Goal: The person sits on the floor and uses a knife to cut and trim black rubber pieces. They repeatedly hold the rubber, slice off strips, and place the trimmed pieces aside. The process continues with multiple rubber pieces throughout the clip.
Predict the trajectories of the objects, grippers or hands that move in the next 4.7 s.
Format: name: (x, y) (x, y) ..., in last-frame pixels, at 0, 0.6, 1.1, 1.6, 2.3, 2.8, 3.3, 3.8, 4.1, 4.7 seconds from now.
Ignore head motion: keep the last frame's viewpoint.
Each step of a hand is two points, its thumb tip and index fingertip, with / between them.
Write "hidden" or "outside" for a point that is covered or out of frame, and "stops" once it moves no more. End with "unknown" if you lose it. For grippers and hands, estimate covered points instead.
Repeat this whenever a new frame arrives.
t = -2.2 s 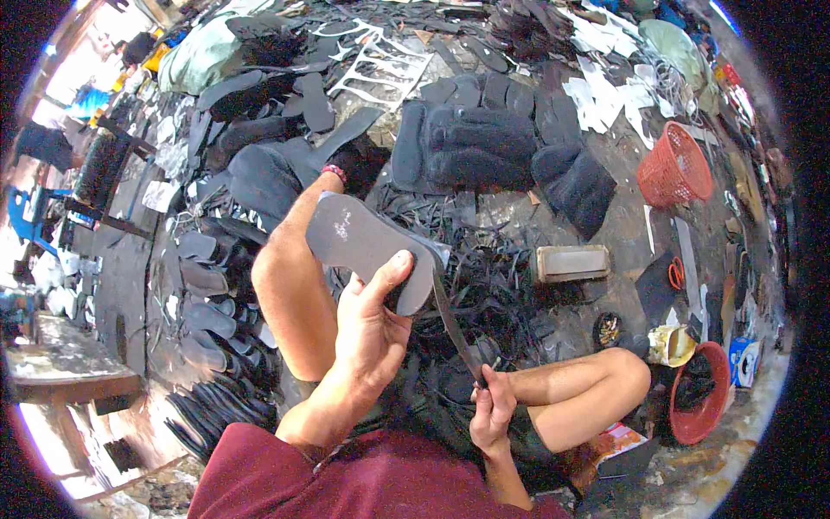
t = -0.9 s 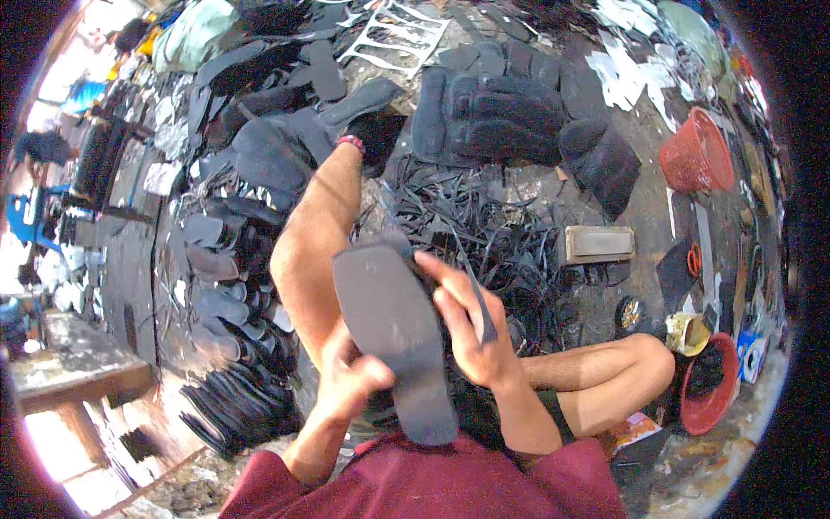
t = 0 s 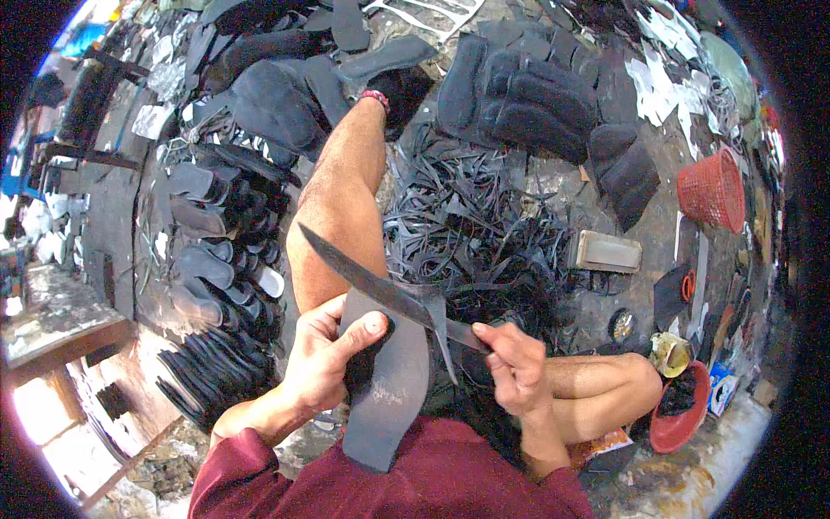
long knife with wooden handle: (396, 298) (359, 310) (394, 281) (523, 284) (461, 312) (486, 292) (674, 241) (644, 263) (627, 259) (598, 266)
black rubber sole: (386, 376) (390, 374) (420, 372) (221, 57) (332, 220) (393, 261) (513, 269) (193, 243) (193, 184) (193, 184)
left hand: (377, 316)/(389, 301) (401, 347)/(402, 324) (377, 377)/(404, 310) (197, 217)/(192, 192) (405, 296)/(367, 218) (466, 367)/(457, 316) (453, 366)/(439, 288) (239, 299)/(195, 286) (219, 250)/(188, 256) (397, 69)/(380, 59)
right hand: (481, 358)/(474, 327) (482, 317)/(449, 285) (506, 309)/(469, 261) (527, 328)/(509, 333) (517, 382)/(519, 358) (521, 328)/(530, 286) (588, 273)/(597, 245) (603, 290)/(595, 264) (582, 292)/(579, 278) (554, 304)/(555, 293)

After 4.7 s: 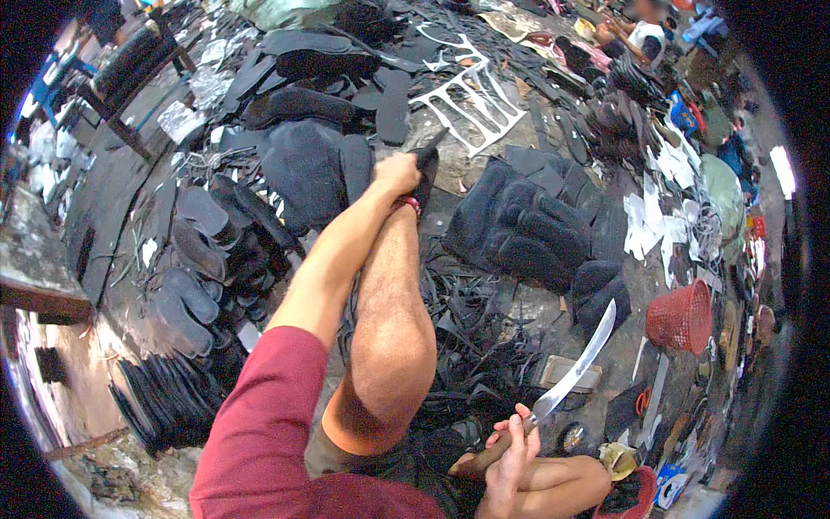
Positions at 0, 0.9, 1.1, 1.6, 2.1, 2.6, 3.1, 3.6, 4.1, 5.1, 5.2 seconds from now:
long knife with wooden handle: (562, 387) (432, 449) (416, 468) (383, 393) (368, 432) (541, 376) (460, 429) (441, 271) (409, 456) (479, 350) (524, 323)
black rubber sole: (425, 151) (357, 455) (355, 455) (359, 461) (362, 472) (428, 317) (370, 346) (377, 378) (329, 445) (312, 381) (363, 282)
left hand: (422, 173)/(409, 157) (377, 438)/(384, 406) (378, 441)/(383, 411) (396, 461)/(396, 433) (415, 474)/(412, 441) (484, 413)/(483, 378) (446, 439)/(423, 386) (433, 482)/(426, 414) (383, 428)/(389, 417) (377, 457)/(419, 410) (441, 442)/(434, 375)
right hand: (517, 415)/(519, 405) (463, 495)/(466, 476) (447, 502)/(449, 489) (464, 456)/(466, 434) (466, 438)/(439, 413) (514, 479)/(522, 443) (482, 471)/(488, 450) (466, 383)/(470, 355) (440, 490)/(441, 472) (523, 451)/(507, 417) (518, 456)/(523, 418)

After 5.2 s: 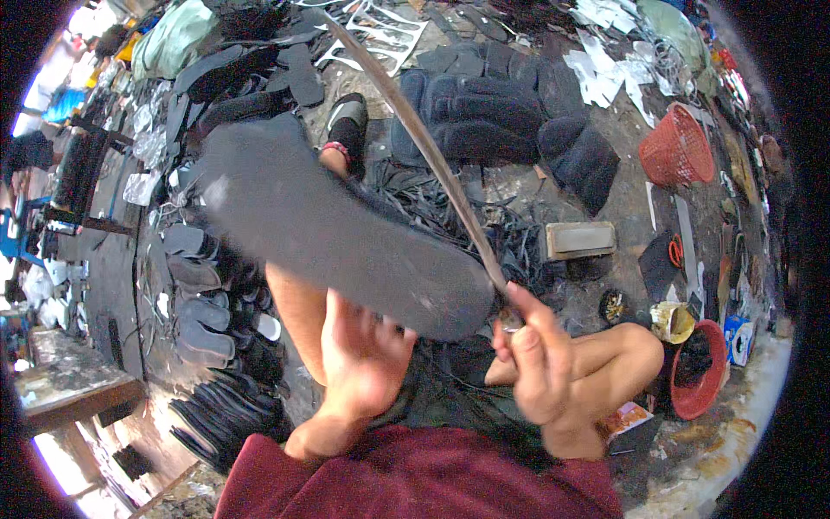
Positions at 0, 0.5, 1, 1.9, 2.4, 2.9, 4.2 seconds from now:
long knife with wooden handle: (444, 179) (455, 348) (357, 241) (566, 143) (585, 233) (549, 135) (542, 121)
black rubber sole: (340, 234) (336, 260) (353, 281) (448, 222) (203, 332) (203, 332) hidden
left hand: (373, 316)/(362, 258) (392, 305)/(392, 283) (393, 336)/(394, 297) (401, 361)/(413, 336) (237, 376)/(245, 367) (329, 297)/(307, 279) (294, 295)/(278, 283)
right hand: (508, 326)/(500, 282) (511, 398)/(508, 373) (423, 310)/(421, 279) (508, 194)/(516, 165) (564, 256)/(553, 228) (516, 155)/(523, 155) (503, 140)/(512, 143)

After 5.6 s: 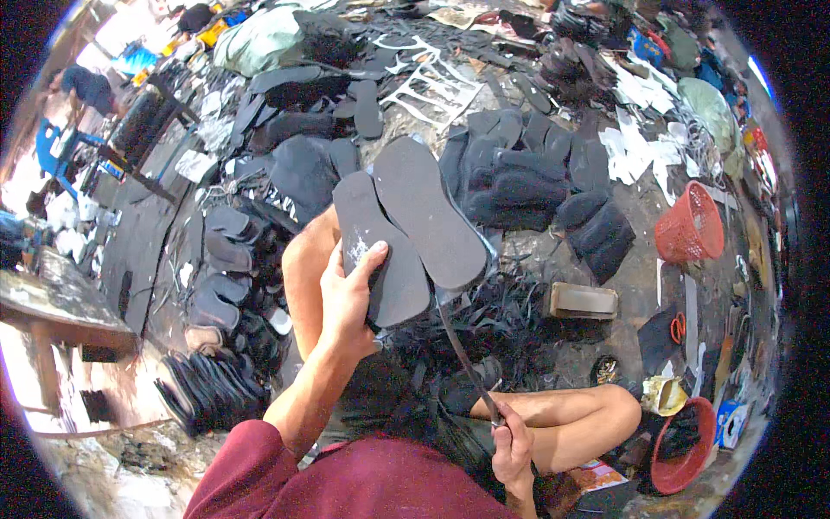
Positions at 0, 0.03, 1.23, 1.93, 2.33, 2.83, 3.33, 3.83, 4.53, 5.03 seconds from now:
long knife with wooden handle: (464, 359) (459, 355) (367, 270) (353, 236) (390, 357) (352, 321) (330, 283) (491, 325) (393, 305) (355, 202)
black rubber sole with white mark: (380, 253) (373, 252) (364, 270) (377, 316) (318, 357) (334, 339) (339, 351) (360, 204) (388, 286) (379, 308)
black rubber sole: (429, 214) (426, 214) (421, 271) (471, 283) (426, 308) (411, 233) stops
left hand: (386, 247)/(372, 231) (384, 249)/(372, 234) (374, 295)/(354, 271) (366, 273)/(363, 253) (335, 294)/(347, 302) (337, 300)/(342, 296) (370, 318)/(373, 312) (391, 235)/(389, 226) (420, 356)/(413, 328) (406, 396)/(406, 352)
right hand: (500, 428)/(501, 403) (499, 429)/(500, 405) (444, 346)/(442, 327) (418, 315)/(420, 296) (434, 395)/(432, 379) (415, 362)/(413, 331) (408, 308)/(399, 282) (504, 386)/(511, 361) (458, 367)/(453, 342) (414, 266)/(408, 237)

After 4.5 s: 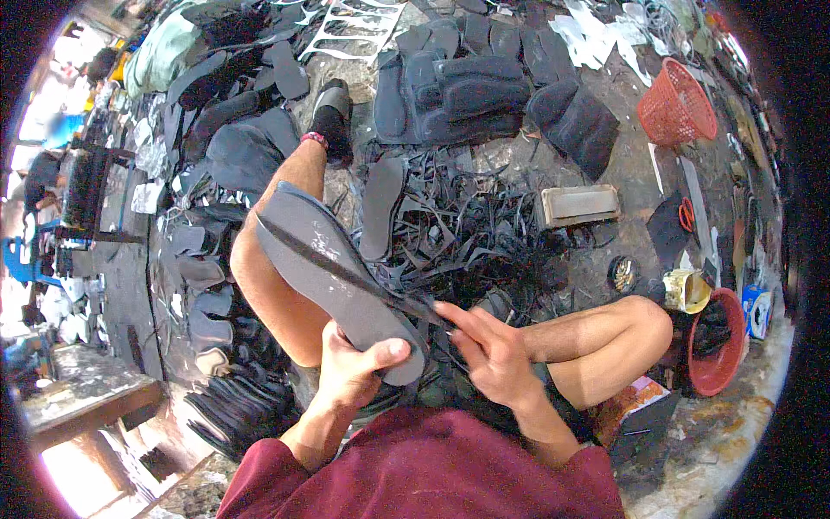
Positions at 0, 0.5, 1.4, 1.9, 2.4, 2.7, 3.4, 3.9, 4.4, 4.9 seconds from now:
long knife with wooden handle: (363, 284) (280, 186) (331, 316) (366, 273) (556, 231) (522, 206) (547, 195) (406, 198) (505, 209) (439, 370)
black rubber sole with white mark: (337, 279) (347, 295) (347, 363) (354, 369) (376, 285) (328, 209) (199, 415) (205, 438) stops
black rubber sole: (381, 208) (381, 208) (381, 208) (381, 208) hidden hidden hidden (386, 192) (366, 330) (323, 365)
left hand: (404, 342)/(392, 305) (405, 385)/(395, 331) (348, 337)/(353, 318) (356, 332)/(372, 316) (326, 207)/(363, 178) (388, 280)/(290, 235) (212, 412)/(205, 419) (221, 325)/(203, 319) (331, 261)/(343, 242) (298, 298)/(322, 291)
right hand: (457, 333)/(443, 307) (370, 236)/(353, 204) (448, 309)/(419, 249) (425, 242)/(395, 237) (459, 335)/(462, 317) (430, 314)/(431, 301) (499, 251)/(506, 238) (384, 217)/(407, 208) (474, 320)/(487, 294) (491, 393)/(481, 375)

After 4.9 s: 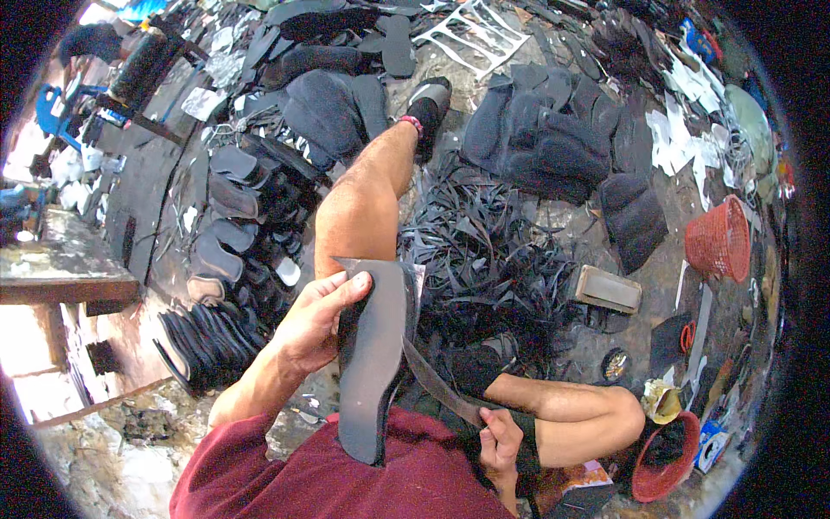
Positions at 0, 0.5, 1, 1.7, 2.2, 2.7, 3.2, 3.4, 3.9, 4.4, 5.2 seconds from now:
long knife with wooden handle: (441, 389) (391, 294) (595, 287) (508, 314) (468, 310) (400, 175) (410, 304) (434, 355) (375, 293) (487, 193) (454, 327)
black rubber sole: (372, 357) (376, 363) (255, 94) (425, 213) (404, 272) (412, 293) (372, 366) (368, 367) (370, 372) (359, 287) (397, 241)
left hand: (363, 279)/(383, 280) (377, 300)/(386, 297) (244, 192)/(245, 169) (475, 240)/(476, 234) (449, 351)/(445, 304) (435, 389)/(446, 329) (383, 281)/(403, 278) (375, 286)/(391, 286) (414, 329)/(418, 314) (387, 304)/(422, 272) (413, 289)/(419, 277)
right hand: (478, 426)/(478, 408) (482, 350)/(472, 317) (575, 345)/(569, 320) (524, 388)/(532, 361) (509, 368)/(511, 339) (454, 271)/(456, 232) (457, 373)/(456, 344) (462, 395)/(466, 372) (472, 312)/(457, 267) (536, 313)/(528, 264) (511, 394)/(511, 367)

